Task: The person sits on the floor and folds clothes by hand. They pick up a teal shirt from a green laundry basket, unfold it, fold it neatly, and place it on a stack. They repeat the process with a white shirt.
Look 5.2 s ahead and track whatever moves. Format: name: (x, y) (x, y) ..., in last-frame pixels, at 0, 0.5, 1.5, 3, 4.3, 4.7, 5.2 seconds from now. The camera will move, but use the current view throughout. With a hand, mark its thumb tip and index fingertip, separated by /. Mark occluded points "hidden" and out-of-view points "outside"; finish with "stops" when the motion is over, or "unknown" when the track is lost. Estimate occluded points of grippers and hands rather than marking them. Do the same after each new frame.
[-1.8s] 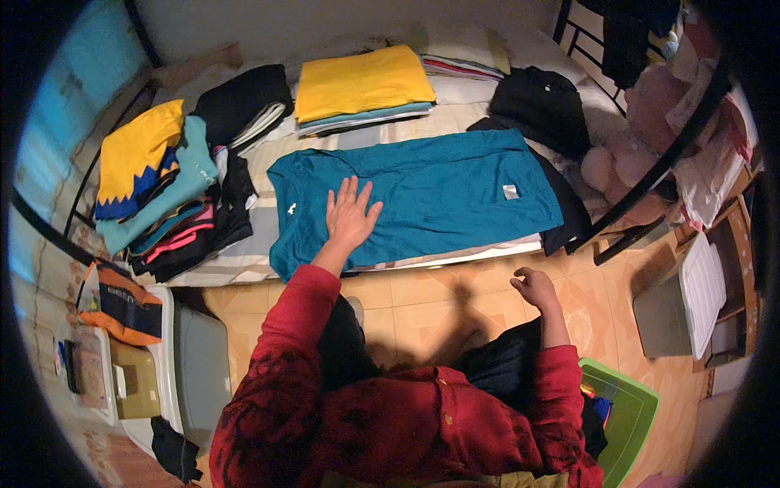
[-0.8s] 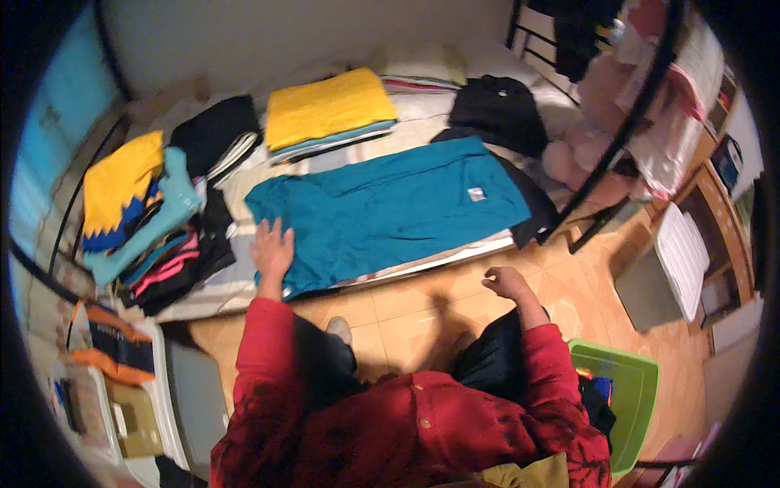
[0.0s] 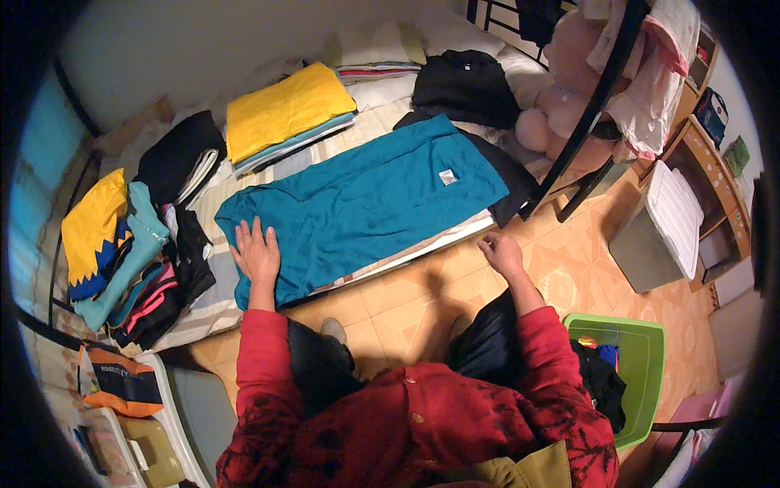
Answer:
teal shirt: (360, 207) (360, 207) (360, 207) (362, 210) (355, 207) (351, 207) (387, 198)
left hand: (269, 230)/(254, 219) (277, 225)/(262, 212) (420, 229)/(416, 203) (394, 151)/(376, 149) (393, 152)/(376, 150) (393, 138)/(382, 135) (417, 119)/(433, 115)
right hand: (478, 243)/(485, 243) (480, 238)/(488, 237) (462, 159)/(482, 154) (455, 132)/(473, 139) (452, 129)/(466, 135) (499, 147)/(504, 145) (492, 195)/(509, 190)

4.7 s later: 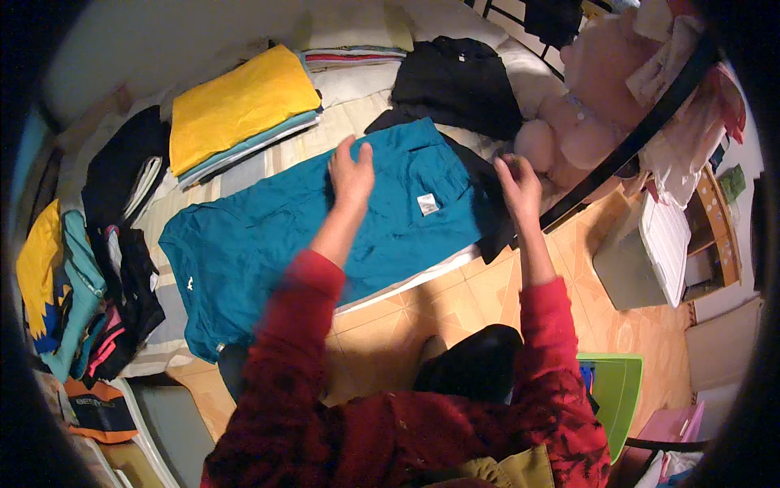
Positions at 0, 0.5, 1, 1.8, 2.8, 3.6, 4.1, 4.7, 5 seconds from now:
teal shirt: (311, 228) (355, 216) (363, 227) (334, 226) (294, 245) (279, 257) (274, 253) (268, 255) (277, 258)
left hand: (364, 145)/(351, 139) (396, 120)/(416, 115) (411, 135)/(432, 135) (361, 102)/(368, 96) (251, 186)/(259, 176) (336, 309)/(337, 302) (384, 284)/(384, 269) (397, 322)/(397, 305) (385, 309)/(392, 289)
right hand: (495, 165)/(501, 161) (480, 222)/(500, 215) (466, 220)/(489, 205) (423, 209)/(440, 212) (311, 280)/(327, 268) (310, 260)/(321, 252) (293, 257)/(305, 250) (352, 252)/(362, 228) (384, 250)/(405, 239)

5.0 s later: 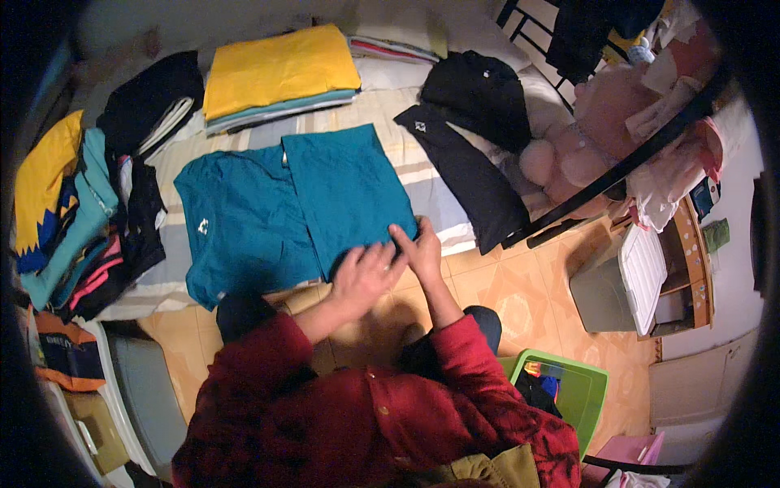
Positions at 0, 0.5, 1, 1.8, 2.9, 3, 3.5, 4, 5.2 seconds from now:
teal shirt: (299, 213) (295, 209) (300, 210) (304, 213) (301, 210) (301, 210) (301, 210) (300, 208) (260, 209)
left hand: (389, 279)/(400, 260) (370, 266)/(374, 256) (373, 269)/(375, 261) (375, 271)/(376, 264) (386, 282)/(380, 273) (391, 283)/(381, 271) (390, 277)/(381, 263) (406, 247)/(407, 238) (272, 245)/(263, 235)
right hand: (395, 226)/(413, 221) (415, 219)/(426, 223) (355, 130)/(362, 125) (367, 143)/(378, 138) (372, 129)/(384, 107) (372, 136)/(380, 109) (409, 147)/(416, 151) (392, 133)/(395, 144) (257, 107)/(265, 107)

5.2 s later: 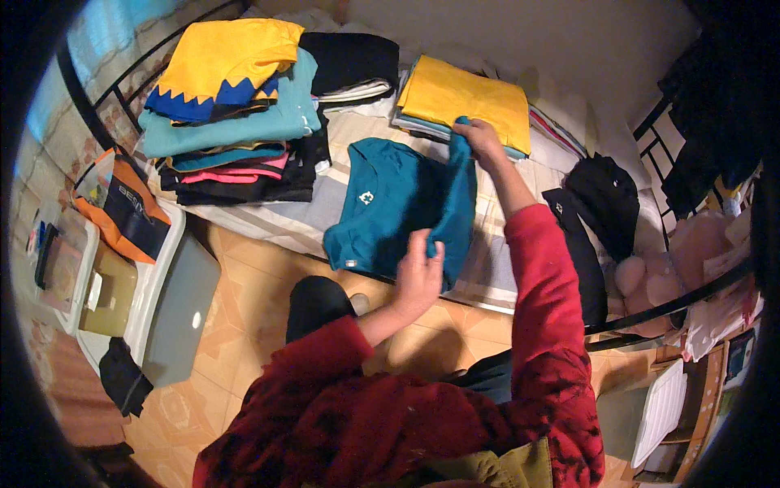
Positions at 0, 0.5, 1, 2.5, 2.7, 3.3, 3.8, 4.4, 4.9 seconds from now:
teal shirt: (408, 210) (388, 219) (390, 218) (436, 231) (437, 230) (442, 228) (439, 224) (443, 230) (443, 229)
left hand: (437, 245)/(430, 233) (341, 252)/(340, 247) (332, 240)/(322, 241) (389, 203)/(359, 199) (394, 223)/(371, 209) (367, 232)/(363, 239) (382, 244)/(368, 245) (367, 235)/(362, 221) (429, 222)/(422, 191)
right hand: (453, 128)/(456, 131) (368, 142)/(376, 147) (407, 150)/(422, 156) (493, 196)/(503, 198) (496, 190)/(505, 193) (516, 231)/(518, 232) (503, 235)/(512, 235) (507, 239)/(524, 229) (458, 231)/(477, 207)

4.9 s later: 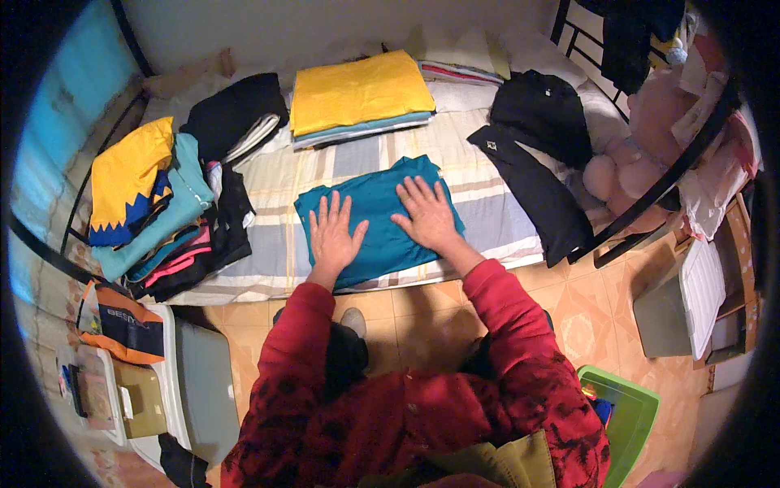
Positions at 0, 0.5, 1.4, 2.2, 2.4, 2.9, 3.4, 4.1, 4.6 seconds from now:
teal shirt: (379, 222) (377, 221) (368, 157) (360, 91) stops
white shirt with teal and black pattern: hidden hidden hidden hidden hidden hidden (570, 429) (524, 439) (527, 443)
left hand: (362, 222)/(344, 197) (314, 216)/(289, 207) (303, 128)/(301, 125) (304, 71)/(288, 65) (342, 84)/(335, 68) (321, 95)/(310, 85) (389, 233)/(394, 218) (385, 353)/(384, 347) (386, 351)/(384, 345)
right hand: (394, 217)/(403, 186) (436, 187)/(450, 178) (432, 124)/(442, 121) (404, 63)/(417, 57) (363, 77)/(368, 59) (403, 84)/(417, 72) (598, 325)/(598, 323) (534, 447)/(543, 449) (532, 426)/(537, 422)

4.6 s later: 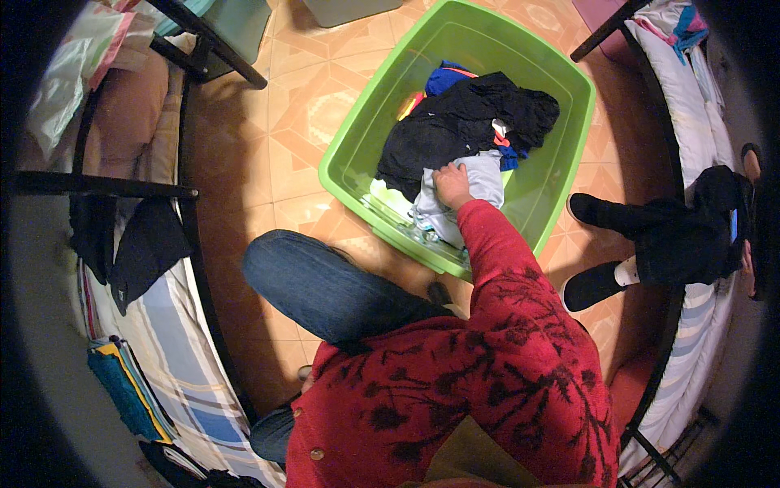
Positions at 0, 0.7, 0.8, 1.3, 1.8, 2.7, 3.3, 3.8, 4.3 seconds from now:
white shirt with teal and black pattern: (463, 193) (469, 151) (471, 133) (383, 10) hidden (157, 404) (154, 458) (147, 456) (135, 458)
left hand: (323, 367)/(320, 364) (323, 365)/(321, 361) (323, 364)/(320, 360) (322, 360)/(319, 355) (285, 338)/(251, 320) (153, 409)/(138, 388) (101, 448)/(90, 422) (115, 452)/(98, 422) (139, 439)/(120, 421)
right hand: (440, 186)/(437, 178) (493, 78)/(495, 78) (493, 52)/(494, 51) outside unknown

